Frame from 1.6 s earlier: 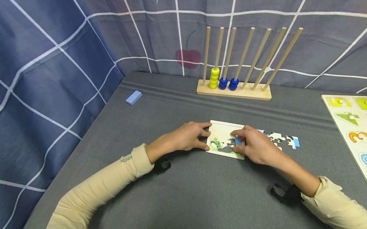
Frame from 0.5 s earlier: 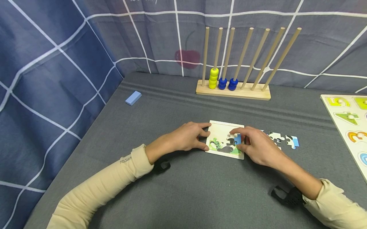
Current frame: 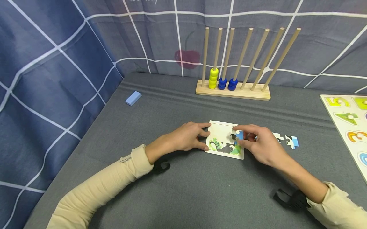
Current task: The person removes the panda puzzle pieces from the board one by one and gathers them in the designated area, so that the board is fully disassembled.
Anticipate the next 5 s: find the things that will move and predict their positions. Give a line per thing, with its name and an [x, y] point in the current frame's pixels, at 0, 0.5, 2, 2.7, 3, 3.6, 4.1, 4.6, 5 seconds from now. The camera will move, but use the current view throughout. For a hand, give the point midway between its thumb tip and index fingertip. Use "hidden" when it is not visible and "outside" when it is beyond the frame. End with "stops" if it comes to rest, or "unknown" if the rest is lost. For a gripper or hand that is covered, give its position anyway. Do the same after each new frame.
blue, black and white puzzle piece: [237, 135] [257, 143] [295, 155] stops
right hand: [235, 137] [255, 144] [292, 157] [298, 154] [288, 149] [239, 149] [215, 146] stops

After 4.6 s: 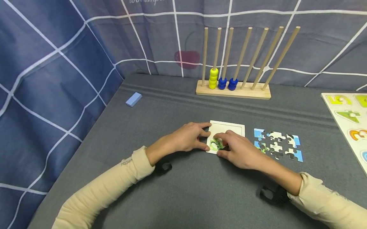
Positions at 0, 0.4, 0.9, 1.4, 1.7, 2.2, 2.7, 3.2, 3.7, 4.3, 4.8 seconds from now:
green and white corner puzzle piece: [216, 145] [217, 143] [215, 145] [215, 145] [215, 145] [227, 148] [248, 156] [259, 161] stops
right hand: [214, 146] [214, 146] [215, 144] [216, 143] [215, 142] [230, 146] [251, 154] [261, 157] [259, 160] [260, 159] [254, 159]

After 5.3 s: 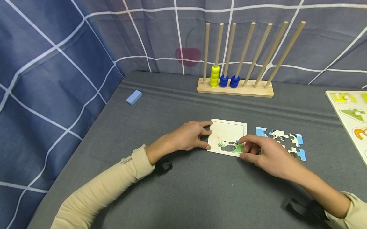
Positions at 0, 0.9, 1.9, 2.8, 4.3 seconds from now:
black panda body puzzle piece: [228, 148] [228, 147] [227, 146] [241, 147] [277, 165]
right hand: [238, 152] [228, 149] [230, 148] [246, 148] [281, 167]

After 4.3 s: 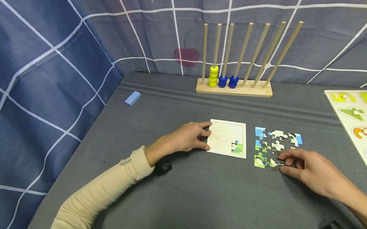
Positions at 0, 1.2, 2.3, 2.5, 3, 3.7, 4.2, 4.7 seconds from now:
green grass corner puzzle piece: [237, 148] [237, 148] [238, 147] [238, 147] [237, 148] [259, 147] [293, 168] [299, 172]
right hand: [281, 167] [242, 155] [235, 148] [236, 146] [236, 145] [258, 144] [293, 164] [299, 169]

